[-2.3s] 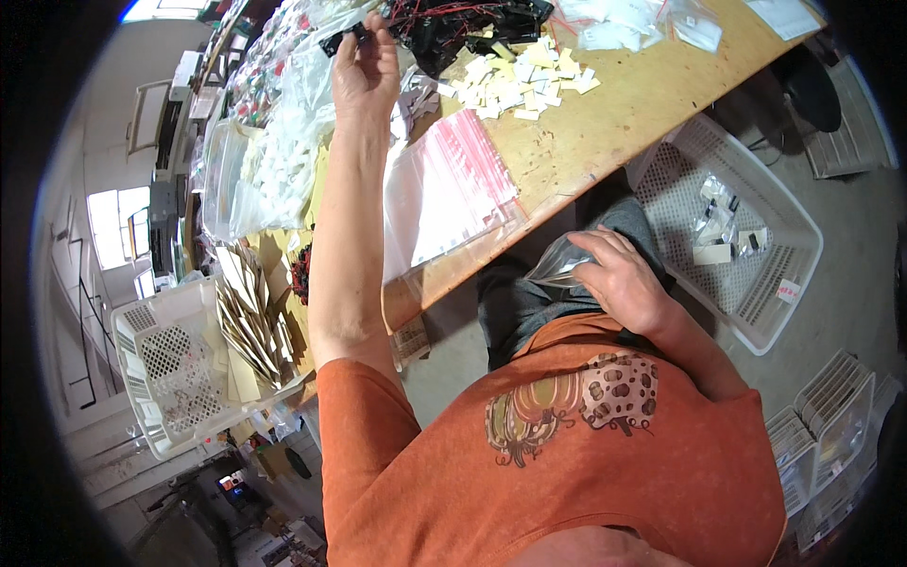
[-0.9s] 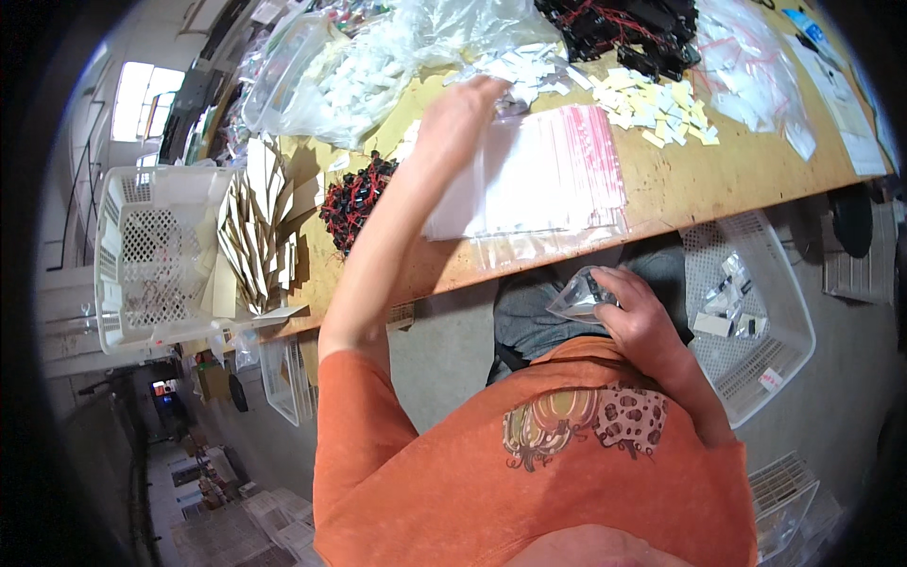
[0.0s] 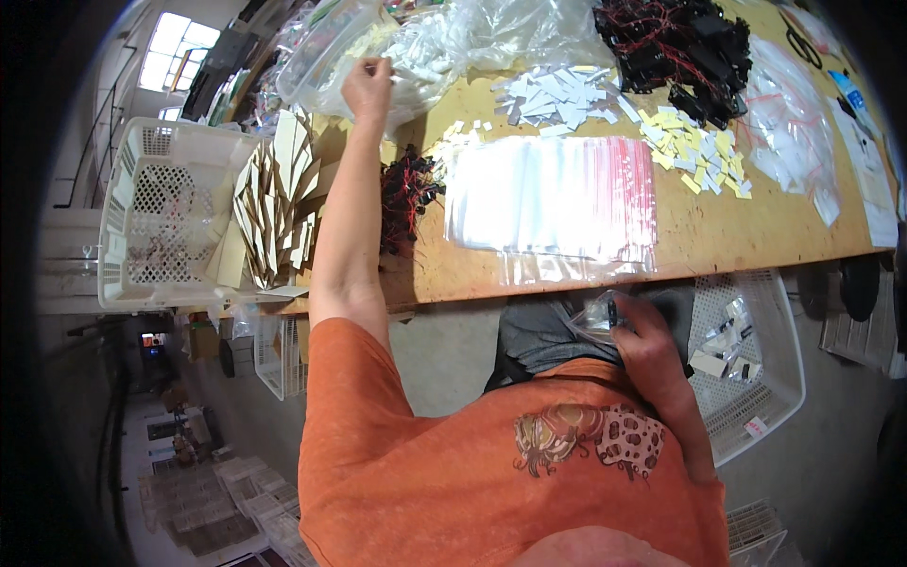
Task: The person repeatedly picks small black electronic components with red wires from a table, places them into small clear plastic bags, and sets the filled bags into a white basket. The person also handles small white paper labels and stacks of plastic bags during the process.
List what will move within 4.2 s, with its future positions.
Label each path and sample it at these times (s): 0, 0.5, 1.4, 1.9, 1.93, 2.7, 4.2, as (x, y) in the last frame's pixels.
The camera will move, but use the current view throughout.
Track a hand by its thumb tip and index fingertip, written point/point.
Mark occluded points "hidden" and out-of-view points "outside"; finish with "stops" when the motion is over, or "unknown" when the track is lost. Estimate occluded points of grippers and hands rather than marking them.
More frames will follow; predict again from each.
clear zip bag with parts: (597, 318) (580, 322) (582, 328) (566, 326) (567, 326) (622, 334) hidden
black battery holder with wires: (612, 312) (601, 306) (598, 323) (592, 340) (592, 340) hidden hidden
small white part: (393, 77) (579, 316) hidden hidden hidden hidden hidden
left hand: (390, 58)/(386, 66) (579, 320)/(572, 307) (549, 333)/(554, 323) (509, 304)/(532, 315) (511, 303)/(533, 314) (603, 336)/(600, 336) (512, 222)/(501, 224)
right hand: (622, 335)/(621, 332) (610, 336)/(609, 327) (611, 343)/(611, 334) (615, 317)/(611, 310) (615, 317)/(611, 310) (653, 319)/(650, 316) (618, 317)/(615, 318)

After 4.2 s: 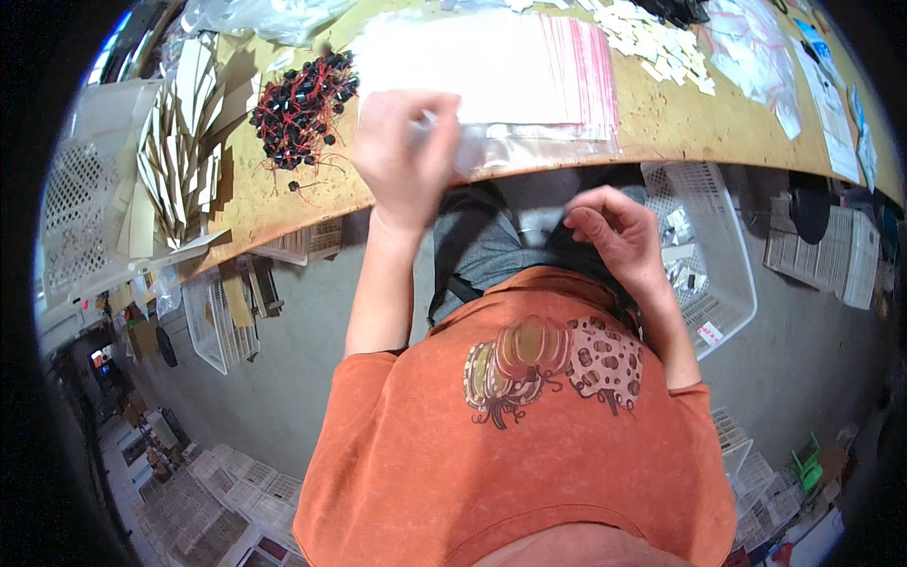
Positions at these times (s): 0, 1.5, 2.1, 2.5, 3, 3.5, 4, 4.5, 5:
clear zip bag: (461, 142) (545, 202) (509, 230) (496, 241) (500, 212) (514, 213) (508, 224) (501, 235) (501, 218)
tan rectangular card: hidden hidden hidden (165, 187) (465, 217) (492, 229) (500, 237) (508, 245) (502, 230)
small round black buzzer with red wires: (293, 186) (293, 186) (293, 186) (293, 186) (293, 186) (293, 186) (293, 186) (300, 188) (495, 212)
left hand: (447, 106)/(434, 107) (531, 239)/(527, 232) (310, 193)/(299, 183) (172, 227)/(168, 227) (414, 222)/(407, 207) (475, 235)/(474, 222) (497, 259)/(502, 254) (303, 189)/(298, 186) (473, 222)/(465, 212)
right hand: (575, 211)/(570, 214) (561, 208)/(561, 214) (530, 228)/(525, 221) (531, 239)/(522, 230) (532, 236)/(522, 228) (522, 245)/(514, 236) (522, 248)/(515, 241) (536, 241)/(527, 234) (532, 239)/(531, 231)

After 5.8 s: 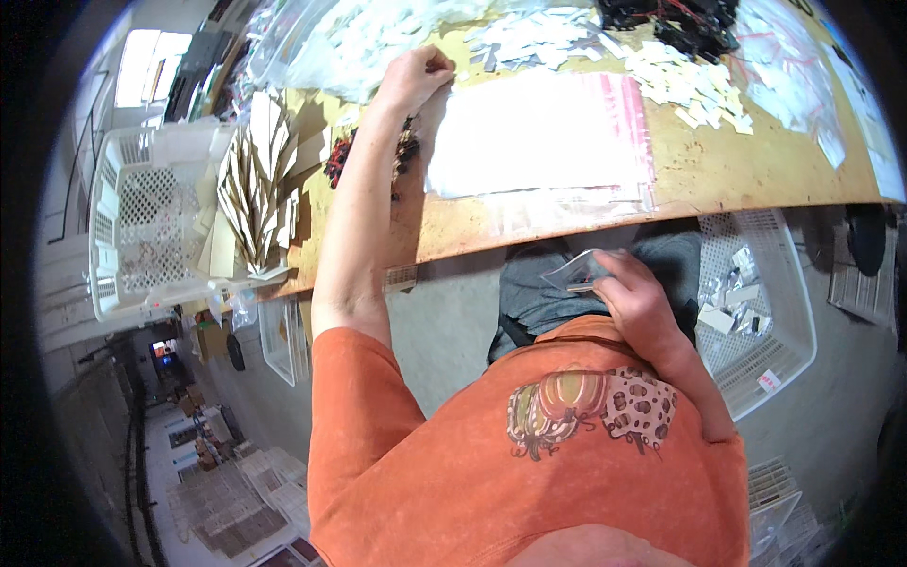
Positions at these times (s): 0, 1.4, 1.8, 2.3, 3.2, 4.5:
clear zip bag: (577, 272) (634, 245) (636, 244) (636, 243) (647, 240) (654, 266)
tan rectangular card: (584, 286) (641, 264) (641, 263) (642, 261) hidden hidden
left hand: (446, 73)/(444, 66) (655, 120)/(664, 115) (659, 127)/(669, 125) (657, 104)/(668, 77) (709, 167)/(711, 155) (640, 257)/(648, 249)
right hand: (605, 291)/(602, 285) (652, 276)/(654, 266) (654, 273)/(658, 263) (657, 272)/(660, 264) (668, 277)/(669, 265) (662, 295)/(663, 280)

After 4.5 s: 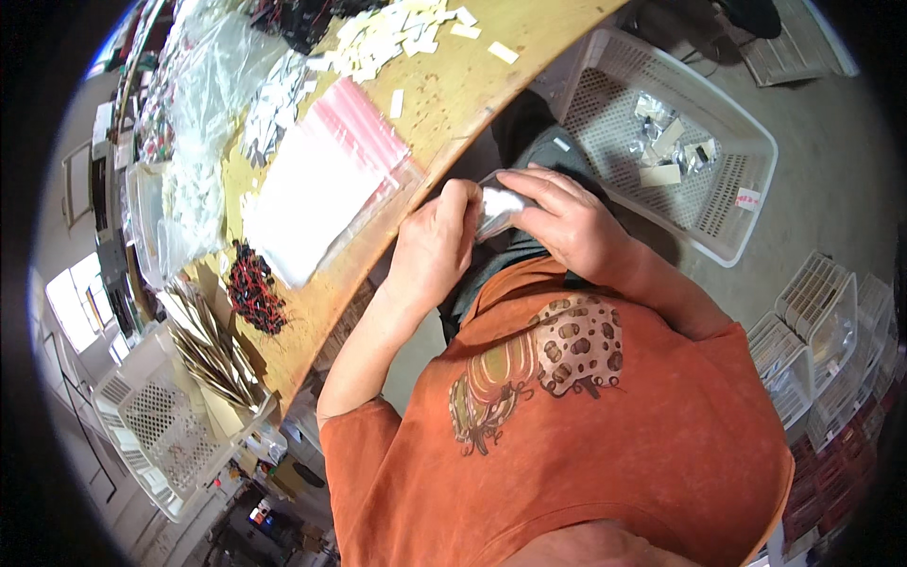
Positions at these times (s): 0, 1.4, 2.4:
clear zip bag: (497, 207) (477, 224) (477, 215)
black battery holder with wires: hidden (349, 0) (214, 191)
left hand: (476, 210)/(474, 200) (339, 7)/outside (213, 217)/(205, 180)

